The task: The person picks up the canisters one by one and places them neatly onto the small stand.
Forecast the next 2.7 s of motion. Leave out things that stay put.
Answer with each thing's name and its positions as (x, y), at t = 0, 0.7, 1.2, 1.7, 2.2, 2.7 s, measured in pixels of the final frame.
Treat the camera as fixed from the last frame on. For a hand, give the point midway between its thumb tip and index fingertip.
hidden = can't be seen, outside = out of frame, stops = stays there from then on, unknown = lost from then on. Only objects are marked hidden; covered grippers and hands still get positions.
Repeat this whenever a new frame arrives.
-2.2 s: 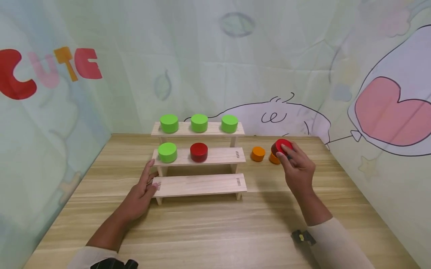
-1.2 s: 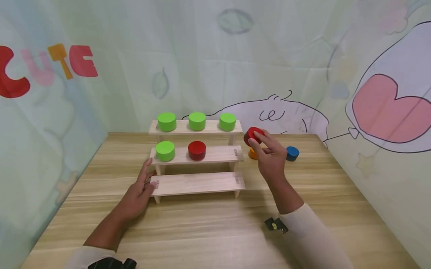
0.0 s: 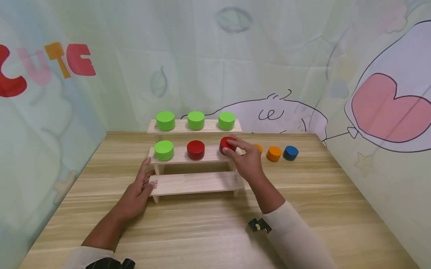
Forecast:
right hand: (218, 144) (216, 147) (216, 147) (223, 144) (234, 134) (246, 123)

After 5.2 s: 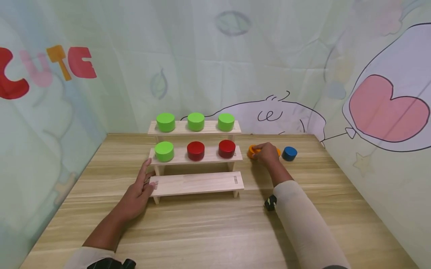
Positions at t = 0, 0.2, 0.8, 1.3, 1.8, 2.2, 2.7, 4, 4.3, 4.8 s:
orange round canister: (255, 152) (255, 152) (256, 146) (255, 140) (258, 131) (258, 126) (242, 127) (179, 156) (169, 166) (165, 176)
right hand: (245, 152) (245, 152) (246, 144) (245, 137) (249, 128) (247, 124) (231, 127) (173, 158) (164, 166) (157, 176)

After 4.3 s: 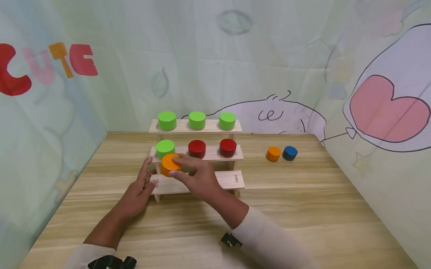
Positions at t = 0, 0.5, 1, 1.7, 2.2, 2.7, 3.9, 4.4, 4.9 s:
orange round canister: (170, 164) (166, 175) (165, 178) stops
right hand: (165, 164) (158, 174) (157, 178) (157, 178) (159, 180) (177, 182) (234, 178) (249, 164) (260, 153)

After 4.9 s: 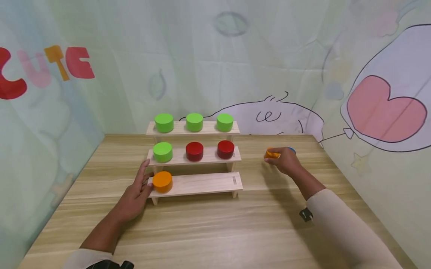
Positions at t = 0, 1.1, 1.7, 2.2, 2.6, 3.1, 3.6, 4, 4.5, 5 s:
orange round canister: (271, 155) (271, 154) (271, 155) (270, 153) (270, 146) (266, 140) (258, 137) (247, 140) (227, 149) (209, 156)
right hand: (258, 154) (261, 155) (260, 154) (260, 151) (260, 144) (256, 139) (250, 135) (238, 138) (220, 148) (202, 155)

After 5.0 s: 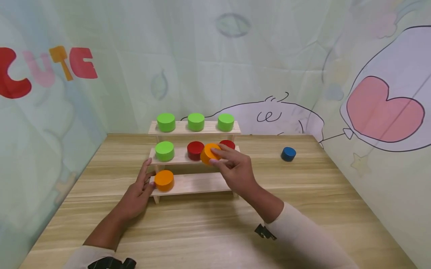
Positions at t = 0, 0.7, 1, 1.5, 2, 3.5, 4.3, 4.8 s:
orange round canister: (211, 155) (196, 167) (195, 172) (194, 177) stops
right hand: (204, 154) (187, 166) (187, 171) (186, 176) (186, 177) (207, 183) (241, 174) (253, 163)

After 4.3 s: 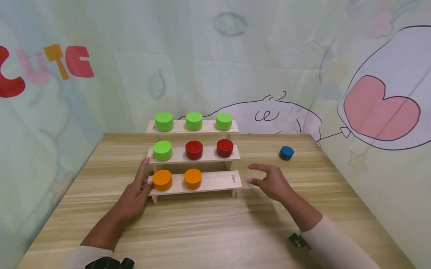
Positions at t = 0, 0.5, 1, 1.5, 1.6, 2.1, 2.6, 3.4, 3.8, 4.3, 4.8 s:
blue round canister: (286, 152) (286, 152) (286, 152) (286, 152) (286, 152) (286, 153) (285, 153) (277, 145) (274, 139) (271, 133) (260, 134)
right hand: (239, 173) (252, 162) (262, 153) (271, 152) (272, 151) (276, 150) (276, 150) (267, 142) (265, 136) (263, 130) (252, 131)

